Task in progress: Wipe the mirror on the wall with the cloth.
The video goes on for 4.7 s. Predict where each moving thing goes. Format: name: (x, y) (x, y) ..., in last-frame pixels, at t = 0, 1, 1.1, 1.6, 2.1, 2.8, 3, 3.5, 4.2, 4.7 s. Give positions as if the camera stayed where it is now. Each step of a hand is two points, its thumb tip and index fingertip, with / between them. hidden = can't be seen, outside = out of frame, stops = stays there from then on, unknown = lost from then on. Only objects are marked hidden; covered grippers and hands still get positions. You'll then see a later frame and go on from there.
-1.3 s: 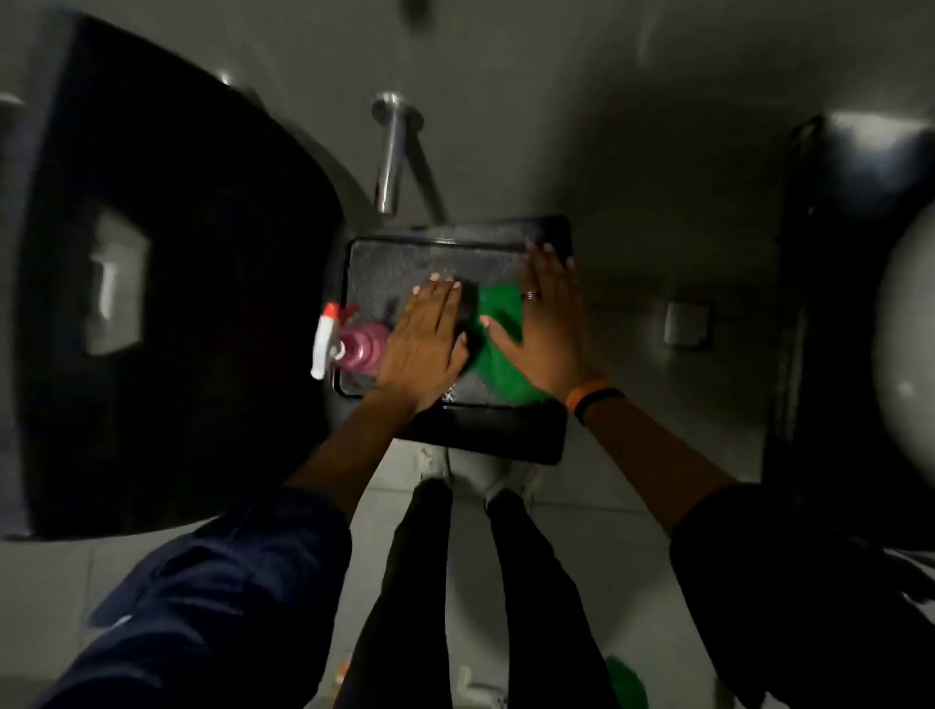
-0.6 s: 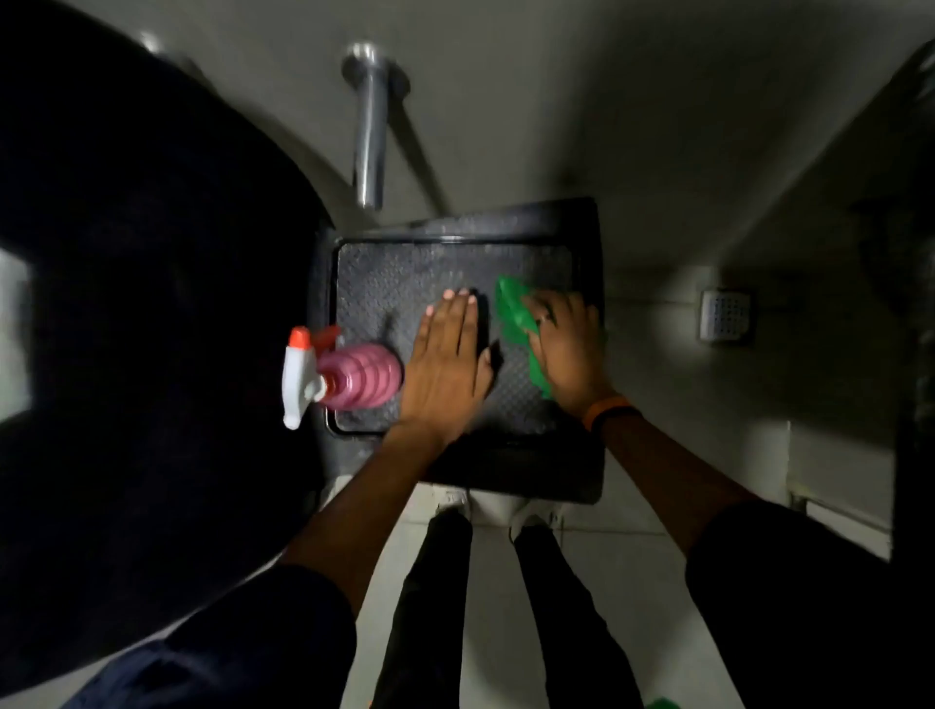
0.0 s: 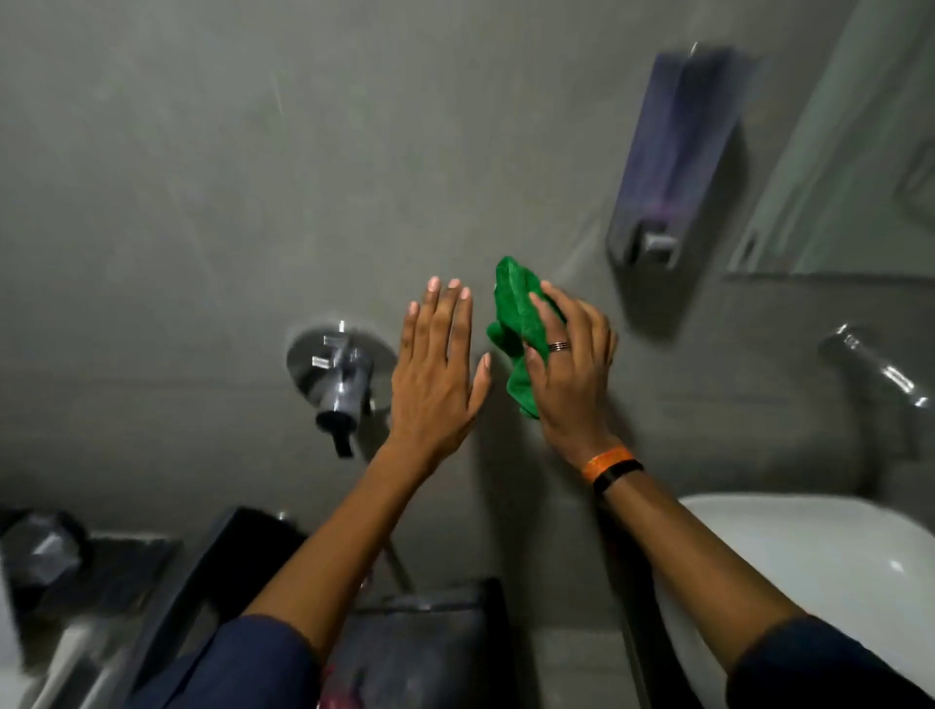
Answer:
green cloth: (519, 333) outside outside outside outside outside outside outside outside (834, 231)
left hand: (487, 339)/(459, 279) outside outside outside outside outside outside outside outside outside
right hand: (538, 333)/(545, 281) outside outside outside outside outside outside outside (933, 234)/outside (797, 213)/(849, 208)

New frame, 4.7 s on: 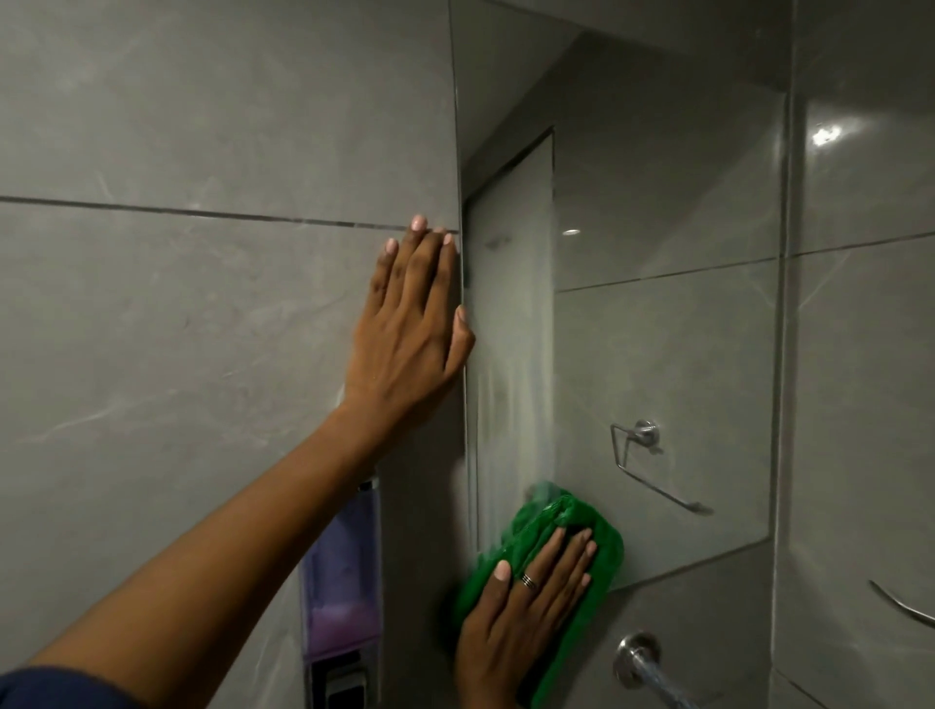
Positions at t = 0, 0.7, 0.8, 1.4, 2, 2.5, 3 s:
green cloth: (544, 577) (549, 407) (547, 360) (516, 130) (291, 87) (112, 629) outside
left hand: (461, 307)/(440, 233) (453, 298)/(441, 229) (443, 284)/(432, 214) (340, 197)/(319, 124) (80, 142)/(45, 21) outside outside
right hand: (511, 554)/(557, 530) (511, 346)/(583, 351) (508, 296)/(583, 304) (483, 64)/(536, 31) (230, 40)/outside (60, 670)/(67, 578) outside

